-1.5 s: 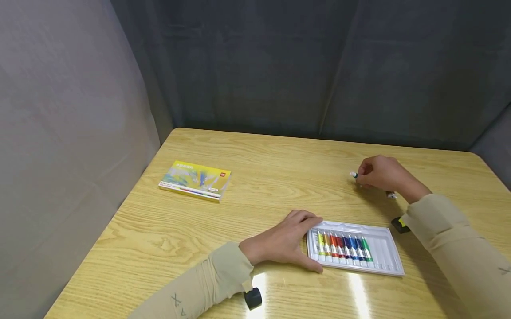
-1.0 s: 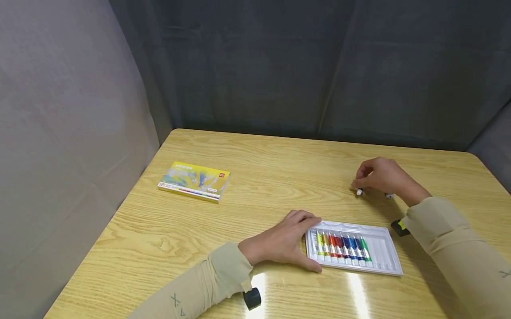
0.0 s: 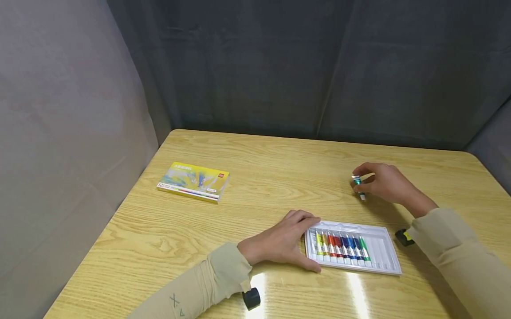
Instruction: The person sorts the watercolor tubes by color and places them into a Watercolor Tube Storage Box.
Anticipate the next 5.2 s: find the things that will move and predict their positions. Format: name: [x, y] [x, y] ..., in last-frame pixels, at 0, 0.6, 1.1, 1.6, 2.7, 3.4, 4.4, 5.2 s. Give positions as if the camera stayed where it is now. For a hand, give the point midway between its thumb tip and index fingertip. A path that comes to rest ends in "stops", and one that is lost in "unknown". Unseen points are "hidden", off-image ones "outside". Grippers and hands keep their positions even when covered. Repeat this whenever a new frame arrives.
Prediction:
dark green paint tube: [359, 187] [367, 193] [369, 208] [368, 217] [369, 238] [373, 250] stops
right hand: [357, 182] [364, 187] [364, 198] [362, 207] [367, 228] [372, 240] [370, 239] [376, 224]

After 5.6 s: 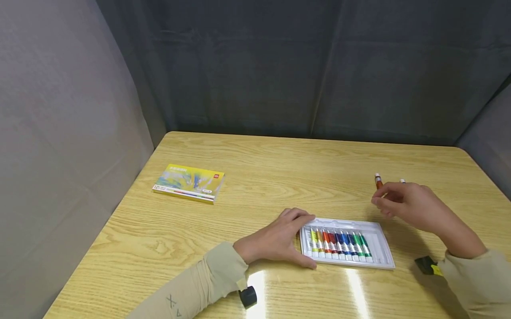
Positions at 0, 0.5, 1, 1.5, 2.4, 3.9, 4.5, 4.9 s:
reddish-brown paint tube: [379, 183] [379, 183] [379, 184] [379, 188] [373, 184] [371, 202] [369, 215] [371, 229]
right hand: [376, 201] [382, 183] [385, 181] [380, 186] [373, 183] [368, 203] [367, 213] [369, 226]

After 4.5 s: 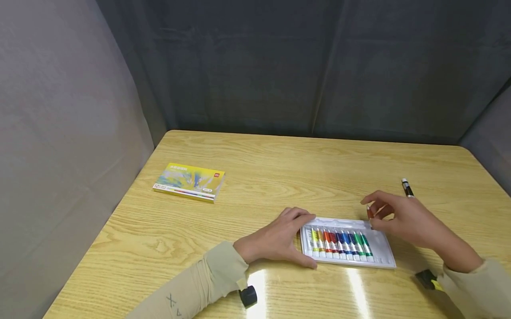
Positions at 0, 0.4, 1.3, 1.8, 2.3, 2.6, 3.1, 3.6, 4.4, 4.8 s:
reddish-brown paint tube: [370, 214] [372, 228] [374, 244] stops
right hand: [369, 213] [370, 225] [373, 237] [374, 237] [373, 237] [372, 236] [372, 228] [391, 208] [421, 187] [414, 179]

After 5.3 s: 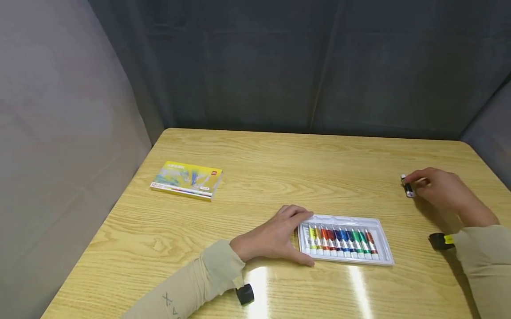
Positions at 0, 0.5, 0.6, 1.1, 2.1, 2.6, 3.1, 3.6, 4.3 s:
black paint tube: [407, 186] [407, 190] [404, 189] [400, 188] [401, 182] [399, 185] [386, 187] [382, 190] [375, 208]
right hand: [415, 184] [411, 186] [410, 187] [407, 188] [398, 183] [395, 186] [382, 190] [374, 189] [370, 207]

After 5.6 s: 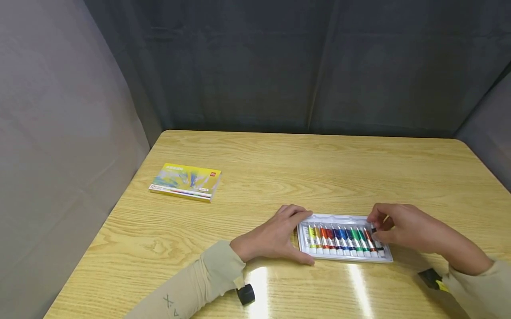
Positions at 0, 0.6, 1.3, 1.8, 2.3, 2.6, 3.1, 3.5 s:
right hand: [374, 230] [376, 230] [375, 230] [359, 225] [353, 236] stops

